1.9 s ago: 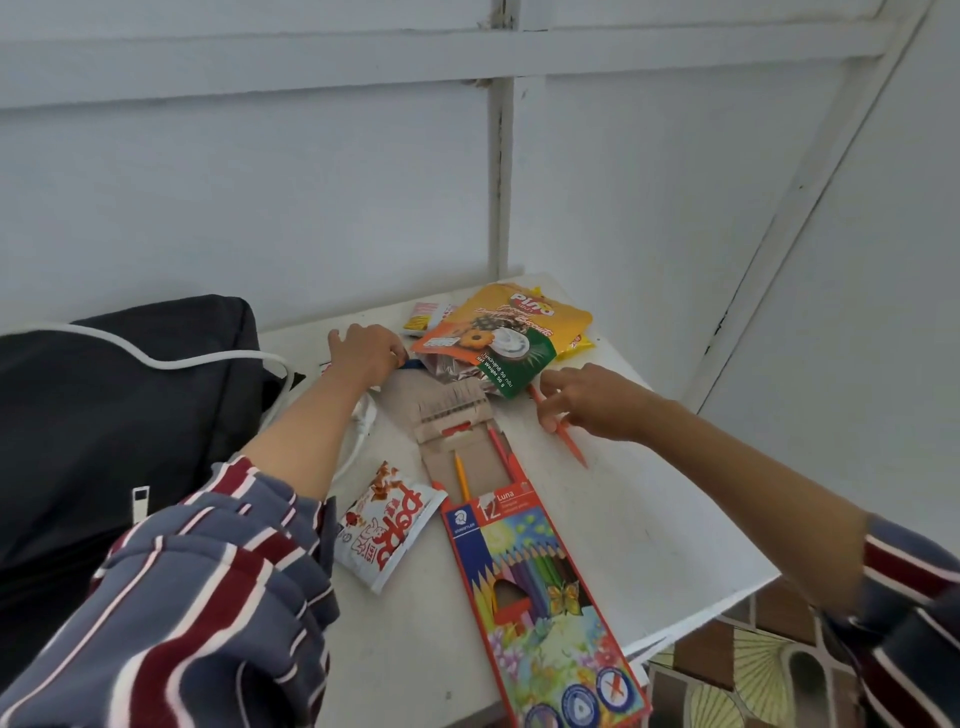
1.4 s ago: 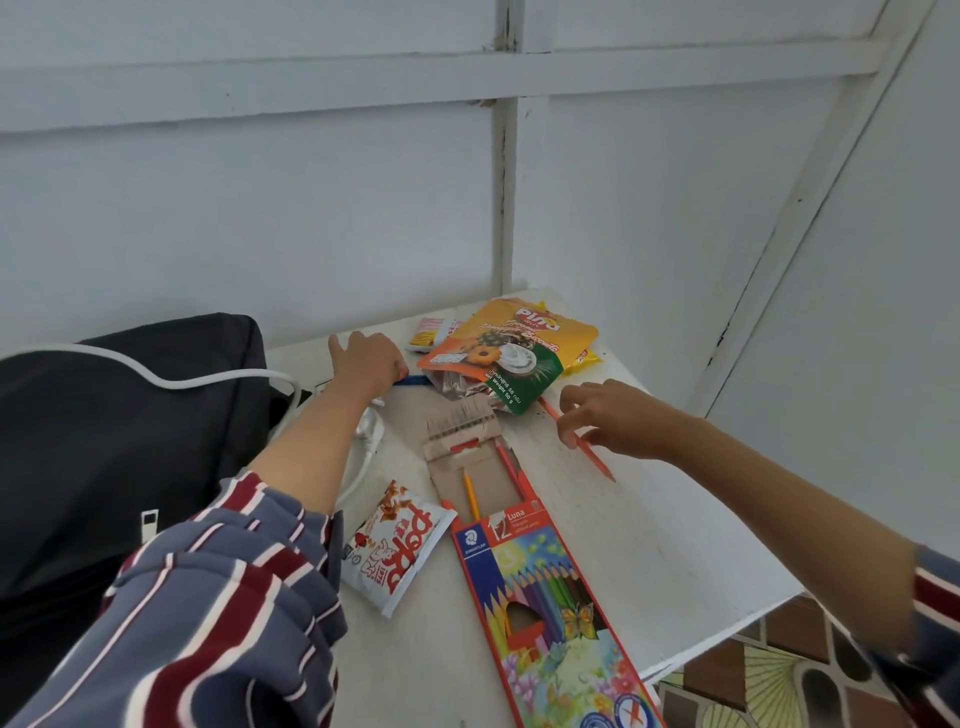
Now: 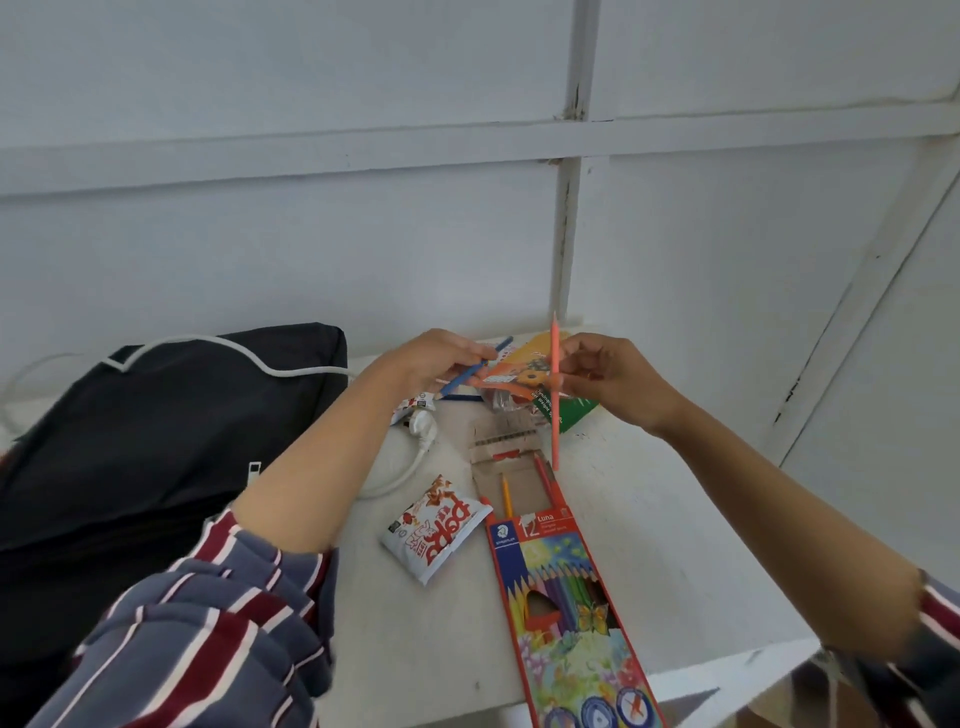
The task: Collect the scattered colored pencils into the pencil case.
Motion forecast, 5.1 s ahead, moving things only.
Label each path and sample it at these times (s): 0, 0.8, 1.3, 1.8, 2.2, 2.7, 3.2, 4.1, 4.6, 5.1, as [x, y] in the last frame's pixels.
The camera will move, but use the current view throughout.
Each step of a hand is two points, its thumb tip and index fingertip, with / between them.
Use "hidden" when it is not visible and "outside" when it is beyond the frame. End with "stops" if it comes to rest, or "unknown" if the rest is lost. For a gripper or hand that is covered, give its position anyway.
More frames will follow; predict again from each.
light blue colored pencil: [474, 369] [455, 382] [479, 431] [481, 438] [475, 423] [499, 427] [517, 488] [509, 494] stops
salmon pink colored pencil: [555, 390] [516, 418] [516, 446] [519, 472] [524, 500] [539, 488] stops
dark blue colored pencil: [463, 398] [463, 398] [463, 398] [463, 398] [463, 398] [463, 398] [463, 398] [463, 398] [463, 398] [447, 387]
left hand: [479, 359]/[496, 358] [457, 376]/[468, 386] [481, 413]/[495, 437] [479, 416]/[490, 443] [475, 405]/[489, 426] [507, 415]/[502, 433] [533, 465]/[521, 469] [496, 463]/[498, 466] [443, 393]/[442, 380] [421, 393]/[430, 381]
right hand: [554, 384]/[551, 371] [513, 403]/[510, 375] [514, 432]/[496, 415] [521, 545]/[503, 458] [520, 546]/[511, 487] [518, 548]/[531, 472] [516, 543]/[526, 449] [508, 524]/[502, 459] [460, 379]/[455, 368] [461, 376]/[460, 376]

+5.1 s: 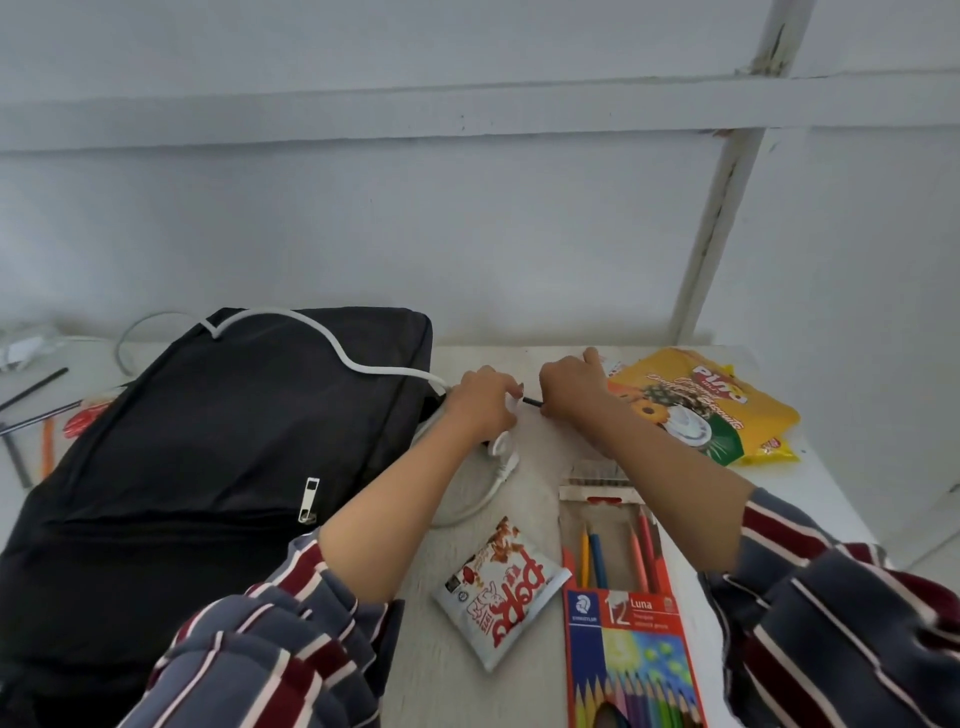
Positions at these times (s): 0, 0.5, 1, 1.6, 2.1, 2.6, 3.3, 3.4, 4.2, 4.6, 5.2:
dark blue colored pencil: [537, 404] [521, 365] [534, 362] [629, 419] [603, 498] [597, 503] [614, 533] [615, 536] [605, 565] hidden hidden
left hand: [507, 406]/[519, 391] [511, 413]/[517, 390] [504, 405]/[509, 395] [568, 481]/[575, 470] [568, 500]/[564, 457] [572, 517]/[578, 484] [574, 520]/[580, 484] [574, 519]/[577, 484] [571, 521]/[574, 491] [570, 524]/[578, 493] [298, 463]/[312, 426]
right hand: [555, 392]/[554, 392] [524, 361]/[531, 366] [515, 340]/[504, 345] [614, 488]/[607, 460] [593, 547]/[588, 505] [584, 569]/[579, 486] [590, 594]/[583, 511] [590, 590]/[584, 509] [592, 618]/[608, 575] [597, 588]/[609, 560] [360, 480]/[351, 440]

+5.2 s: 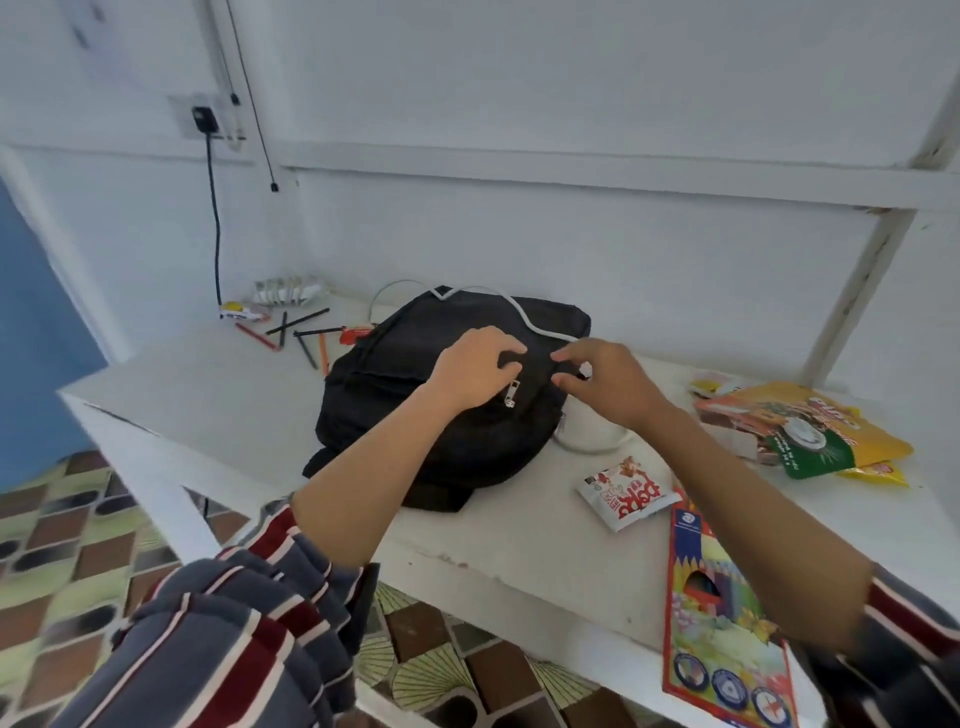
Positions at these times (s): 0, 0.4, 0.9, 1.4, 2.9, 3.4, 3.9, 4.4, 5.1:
dark green colored pencil: [306, 350] [306, 350] [306, 350] [306, 350] [261, 293] [369, 278] [577, 354] [692, 408] [701, 435]
orange colored pencil: [324, 353] [324, 353] [324, 353] [324, 353] [307, 283] [396, 282] [630, 365] [749, 445] [724, 469]
left hand: [518, 359]/[525, 344] [293, 351]/[306, 339] [241, 343]/[251, 333] [295, 336]/[300, 336] [255, 290]/[274, 281] [361, 280]/[383, 268] [569, 353]/[600, 340] [692, 410]/[714, 395] [705, 436]/[717, 422]
right hand: [556, 375]/[551, 354] [347, 346]/[346, 331] [303, 326]/[296, 321] [337, 339]/[320, 348] [304, 300]/[298, 292] [385, 290]/[391, 262] [617, 373]/[616, 355] [731, 453]/[730, 430] [706, 516]/[705, 474]

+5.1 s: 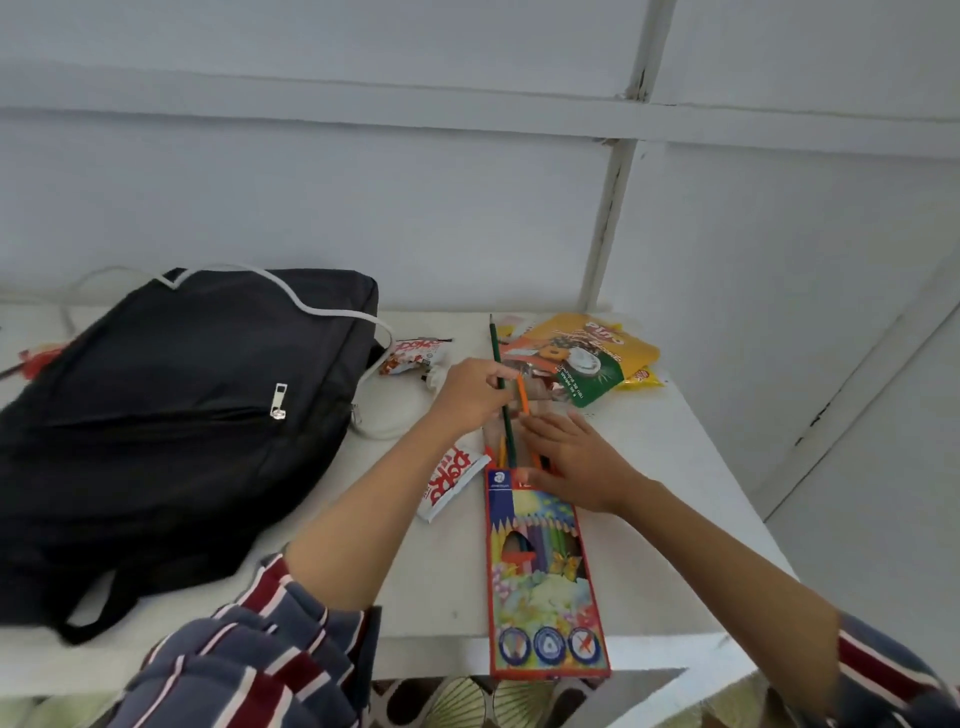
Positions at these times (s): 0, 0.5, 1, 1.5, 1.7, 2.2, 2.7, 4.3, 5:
dark green colored pencil: [502, 390] [505, 390] [518, 403] [521, 426] [521, 423] [524, 431] [530, 439] hidden hidden
orange colored pencil: [528, 417] [535, 421] [540, 443] stops
left hand: [505, 391]/[514, 373] [508, 394]/[518, 373] [517, 404]/[532, 378] [532, 442]/[533, 436] [533, 450]/[532, 420] [528, 450]/[528, 434] [532, 457]/[527, 464] outside outside
right hand: [516, 476]/[514, 425] [516, 469]/[519, 425] [511, 475]/[529, 454] [516, 470]/[537, 439] [515, 471]/[538, 442] [513, 476]/[536, 442] [514, 471]/[531, 424] outside outside

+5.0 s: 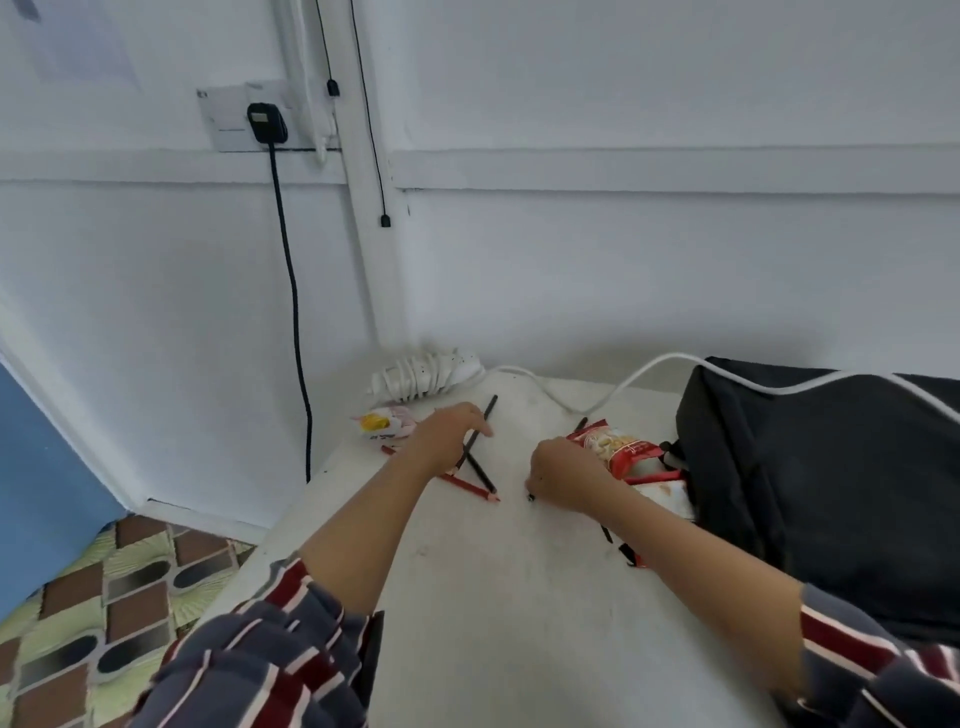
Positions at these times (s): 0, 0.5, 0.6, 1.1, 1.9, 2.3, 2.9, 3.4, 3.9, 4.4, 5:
dark brown colored pencil: [477, 429] [493, 438] [492, 435] [498, 438] [658, 353] outside outside outside outside outside outside
dark purple colored pencil: [558, 456] [546, 466] [548, 467] [548, 469] [743, 369] outside outside outside outside outside hidden
left hand: [437, 442]/[487, 429] [475, 448]/[485, 448] [473, 447]/[486, 455] [488, 447]/[501, 451] [665, 341]/[697, 326] outside outside outside outside outside outside
right hand: [536, 472]/[551, 480] [535, 477]/[545, 455] [538, 481]/[543, 457] [544, 479]/[542, 454] [748, 411]/[722, 373] outside outside outside outside outside outside

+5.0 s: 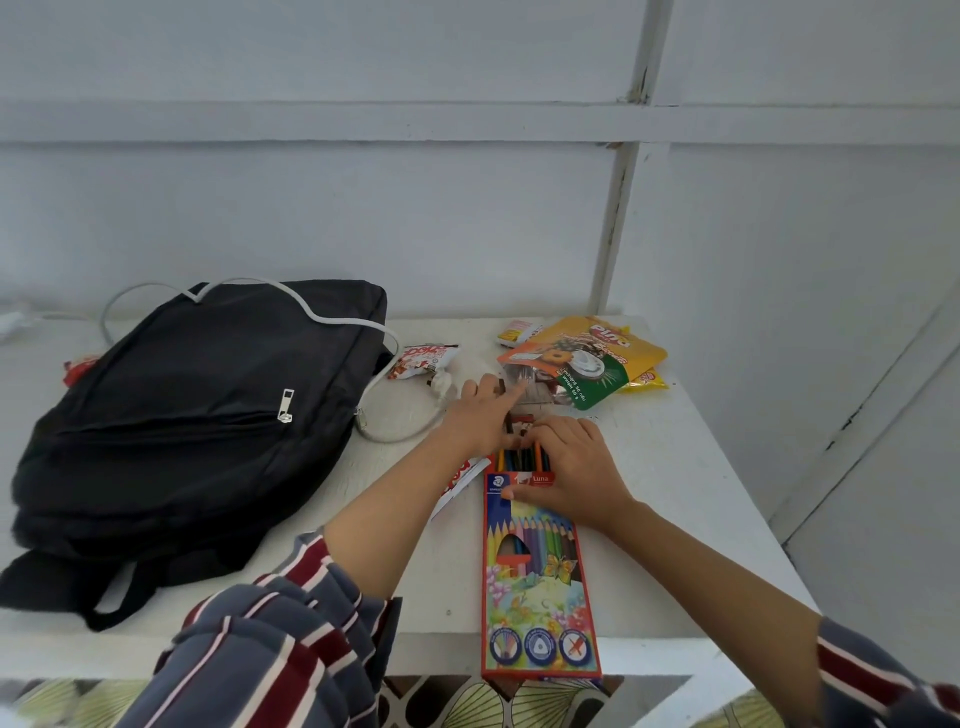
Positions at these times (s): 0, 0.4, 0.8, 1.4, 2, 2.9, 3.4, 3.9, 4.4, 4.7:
dark brown colored pencil: [509, 423] [518, 452] hidden hidden hidden hidden hidden hidden hidden hidden
red colored pencil: outside outside outside outside outside outside outside outside [178, 294] [367, 344]
black colored pencil: outside outside outside outside outside outside outside [12, 283] [229, 320] [412, 367]
left hand: [527, 434]/[519, 376] [526, 446]/[517, 439] [521, 461]/[510, 451] [402, 387]/[406, 360] outside outside outside outside [157, 314]/[185, 284] [351, 367]/[378, 331]
right hand: [498, 484]/[525, 446] [504, 487]/[525, 421] [501, 492]/[524, 427] [432, 388]/[429, 361] outside outside outside [14, 276]/[30, 241] [237, 316]/[230, 302] [411, 372]/[414, 348]

